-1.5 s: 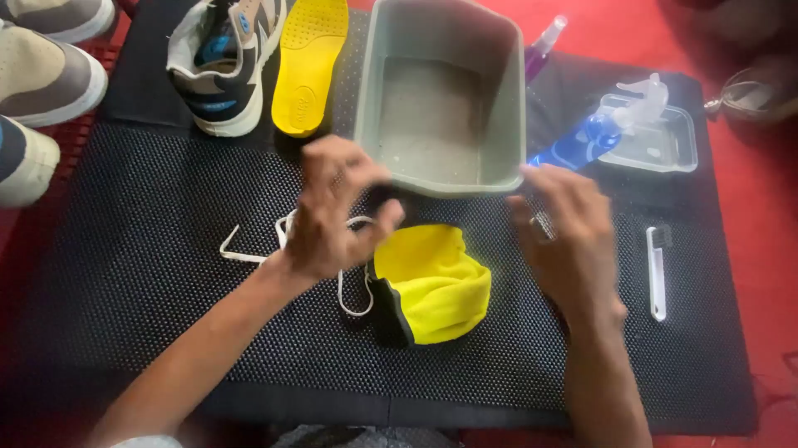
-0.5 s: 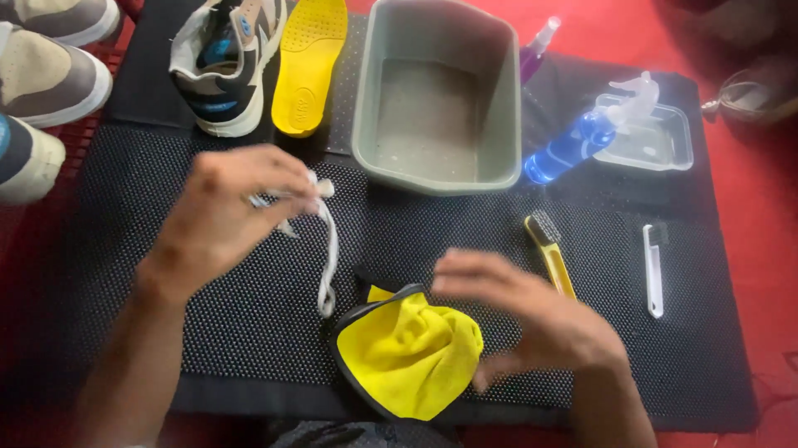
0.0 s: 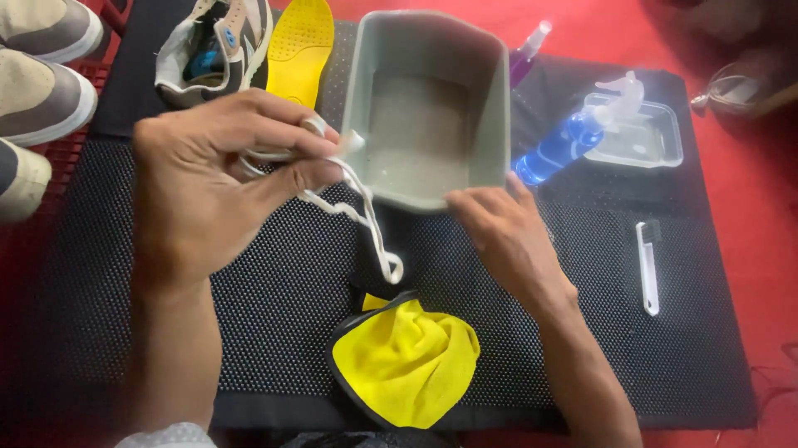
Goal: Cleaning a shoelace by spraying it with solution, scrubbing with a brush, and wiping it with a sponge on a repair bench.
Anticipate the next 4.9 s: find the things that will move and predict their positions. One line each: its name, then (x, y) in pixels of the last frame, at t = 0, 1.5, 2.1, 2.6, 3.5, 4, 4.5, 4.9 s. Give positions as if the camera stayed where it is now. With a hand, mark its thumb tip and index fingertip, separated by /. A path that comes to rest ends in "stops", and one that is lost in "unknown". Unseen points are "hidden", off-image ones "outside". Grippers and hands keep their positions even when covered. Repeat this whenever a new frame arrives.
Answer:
white shoelace: (353, 187) (402, 308) (450, 309) (454, 274) (444, 276) stops
grey-green plastic basin: (426, 109) (420, 180) stops
blue trigger spray bottle: (571, 139) (571, 139) (571, 139) (571, 139) (571, 139) (614, 137) (515, 230) (510, 233)
left hand: (348, 166)/(330, 140) (421, 255)/(446, 202) (417, 183)/(431, 173) (441, 185)/(437, 122) (441, 189)/(446, 132) (436, 198)/(443, 119) (433, 205)/(445, 118) (428, 203)/(442, 118)
right hand: (472, 219)/(445, 197) (452, 213)/(435, 194) (494, 212)/(495, 197) (460, 206)/(451, 177) (580, 138)/(681, 99) (608, 122)/(641, 111) (484, 230)/(477, 204) (478, 233)/(466, 217)

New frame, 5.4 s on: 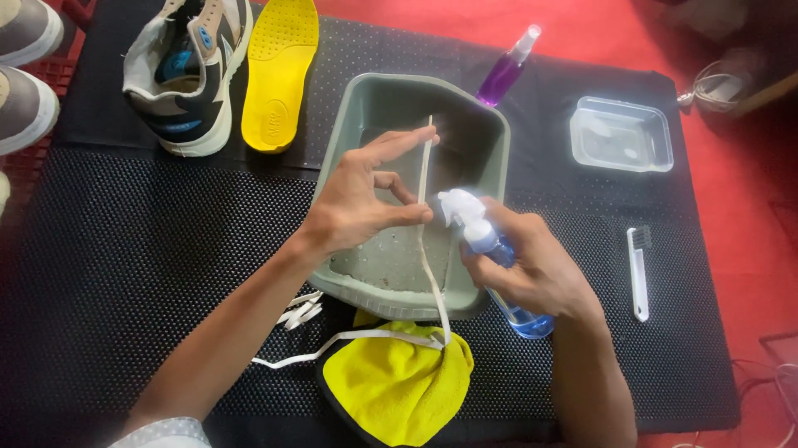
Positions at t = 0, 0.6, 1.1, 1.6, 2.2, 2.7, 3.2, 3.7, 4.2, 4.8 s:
blue trigger spray bottle: (501, 263) (502, 263) (500, 263) (502, 264) (510, 265) (524, 267) (548, 235) (586, 172) (585, 176) (587, 170)
yellow-handled brush: (550, 285) (550, 285) (550, 285) (550, 285) (550, 285) (550, 285) (550, 285) (550, 285) (550, 285) (601, 285)
left hand: (427, 215)/(433, 126) (432, 229)/(445, 138) (436, 233)/(451, 146) (434, 233)/(454, 148) (416, 214)/(431, 131) (429, 217)/(434, 136) (430, 221)/(432, 135) (422, 209)/(421, 128) (422, 211)/(427, 129) (425, 207)/(428, 134)
right hand: (463, 254)/(451, 232) (470, 258)/(457, 241) (469, 259)/(458, 245) (468, 254)/(459, 243) (477, 260)/(464, 249) (496, 266)/(489, 259) (532, 218)/(528, 162) (586, 143)/(600, 132) (568, 189)/(620, 139) (608, 308)/(606, 291)

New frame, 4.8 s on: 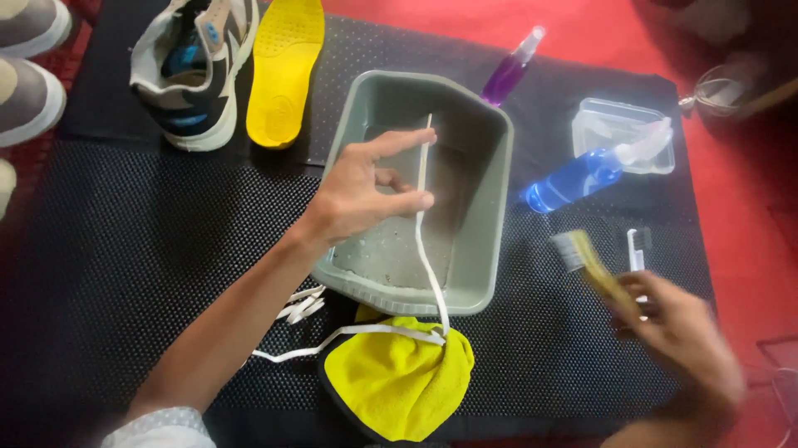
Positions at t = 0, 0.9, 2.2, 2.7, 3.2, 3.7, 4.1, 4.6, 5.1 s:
white shoelace: (440, 299) (438, 294) (430, 285) (430, 284) (427, 286) stops
yellow-handled brush: (603, 283) (638, 158) (502, 196) (505, 184) (498, 186) (511, 179) (513, 173) (512, 183) (530, 152)
left hand: (431, 202)/(435, 131) (426, 199)/(436, 131) (431, 229)/(453, 148) (433, 230)/(452, 147) (431, 239)/(452, 151) (431, 241)/(452, 158) (430, 243)/(454, 159) (427, 239)/(450, 155) (433, 244)/(445, 147)
right hand: (610, 307)/(608, 289) (639, 173)/(651, 172) (512, 230)/(494, 192) (513, 219)/(505, 182) (507, 220)/(493, 183) (520, 211)/(508, 178) (523, 208)/(512, 171) (519, 215)/(510, 181) (532, 189)/(537, 150)

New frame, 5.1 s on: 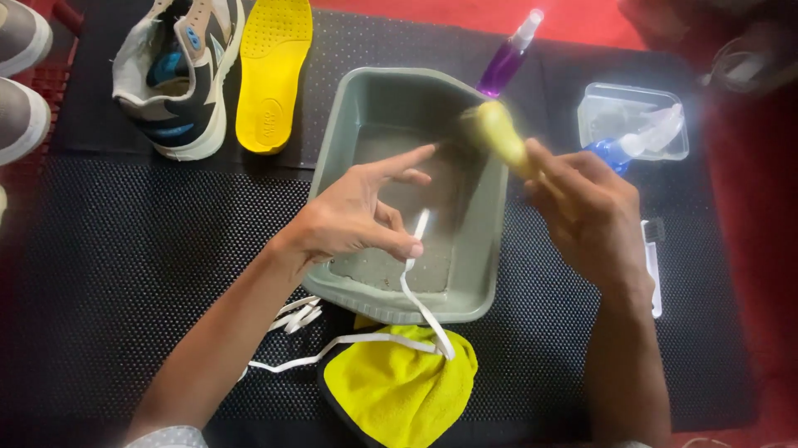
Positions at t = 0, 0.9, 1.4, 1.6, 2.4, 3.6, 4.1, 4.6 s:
white shoelace: (415, 300) (434, 303) (432, 304) (432, 304) (417, 304) stops
yellow-handled brush: (519, 157) (513, 182) (528, 176) (533, 173) (491, 223) (491, 215) (522, 168) (491, 146)
left hand: (423, 255)/(435, 149) (448, 267)/(459, 220) (450, 275)/(459, 205) (457, 260)/(474, 198) (422, 251)/(440, 156) (414, 267)/(438, 173) (415, 270)/(442, 177) (414, 268)/(447, 194)
right hand: (530, 189)/(533, 148) (478, 223)/(487, 231) (458, 229)/(489, 201) (466, 223)/(495, 199) (497, 239)/(481, 209) (501, 236)/(491, 215) (496, 208)/(496, 180) (465, 172)/(461, 175)

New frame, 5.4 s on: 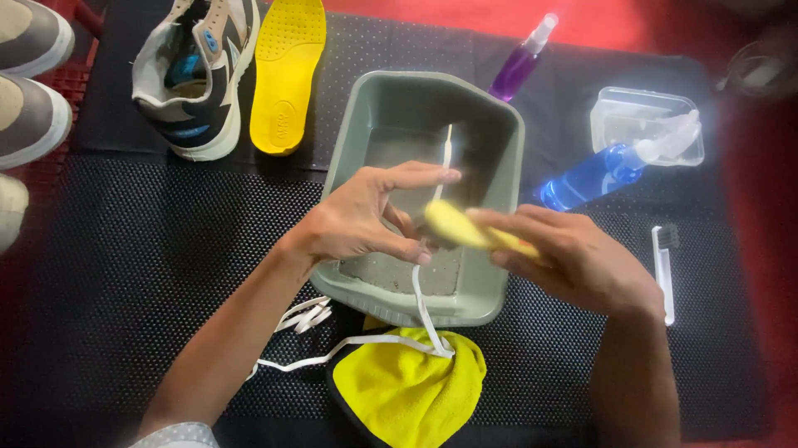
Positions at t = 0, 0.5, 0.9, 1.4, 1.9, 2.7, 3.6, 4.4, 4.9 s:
yellow-handled brush: (489, 236) (486, 220) (483, 215) (494, 206) (500, 214) (492, 222) (495, 196) (502, 214) (496, 202)
left hand: (428, 264)/(458, 177) (428, 267)/(455, 191) (427, 270)/(455, 194) (429, 267)/(454, 183) (426, 261)/(452, 180) stops
right hand: (499, 263)/(472, 216) (497, 241)/(471, 206) (493, 233)/(470, 202) (503, 225)/(485, 196) (509, 235)/(492, 196) (500, 236)/(483, 202) (501, 218)/(487, 187) (515, 240)/(497, 199) (505, 221)/(487, 188)

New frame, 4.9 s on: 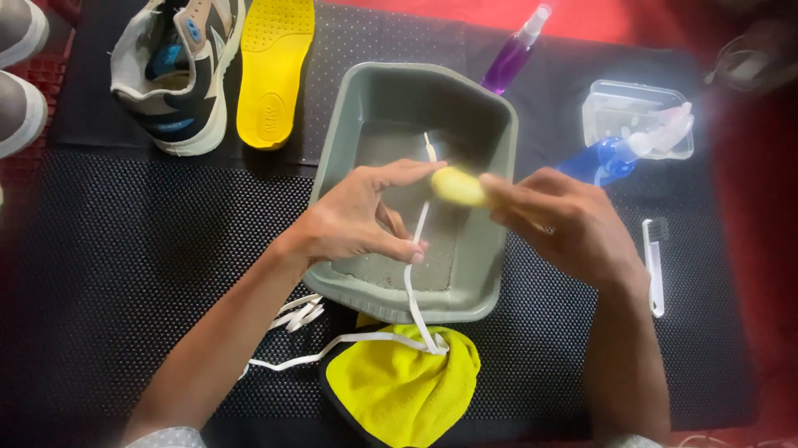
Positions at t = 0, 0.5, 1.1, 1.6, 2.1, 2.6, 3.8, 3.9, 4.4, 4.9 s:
yellow-handled brush: (491, 198) (499, 199) (478, 214) (491, 220) (474, 229) (474, 219) (508, 193) (513, 177) (518, 170) (514, 186)
left hand: (424, 261)/(448, 170) (424, 259)/(446, 167) (425, 260)/(449, 168) (423, 254)/(441, 156) (420, 259)/(443, 156) (426, 258)/(444, 160) (424, 259)/(445, 156) (422, 257)/(444, 155) (423, 257)/(447, 203) (426, 248)/(446, 191)
right hand: (501, 217)/(483, 183) (508, 222)/(496, 184) (486, 233)/(466, 202) (500, 238)/(486, 202) (489, 246)/(465, 215) (488, 238)/(465, 208) (516, 217)/(504, 176) (525, 201)/(510, 157) (527, 192)/(498, 178) (523, 207)/(502, 181)

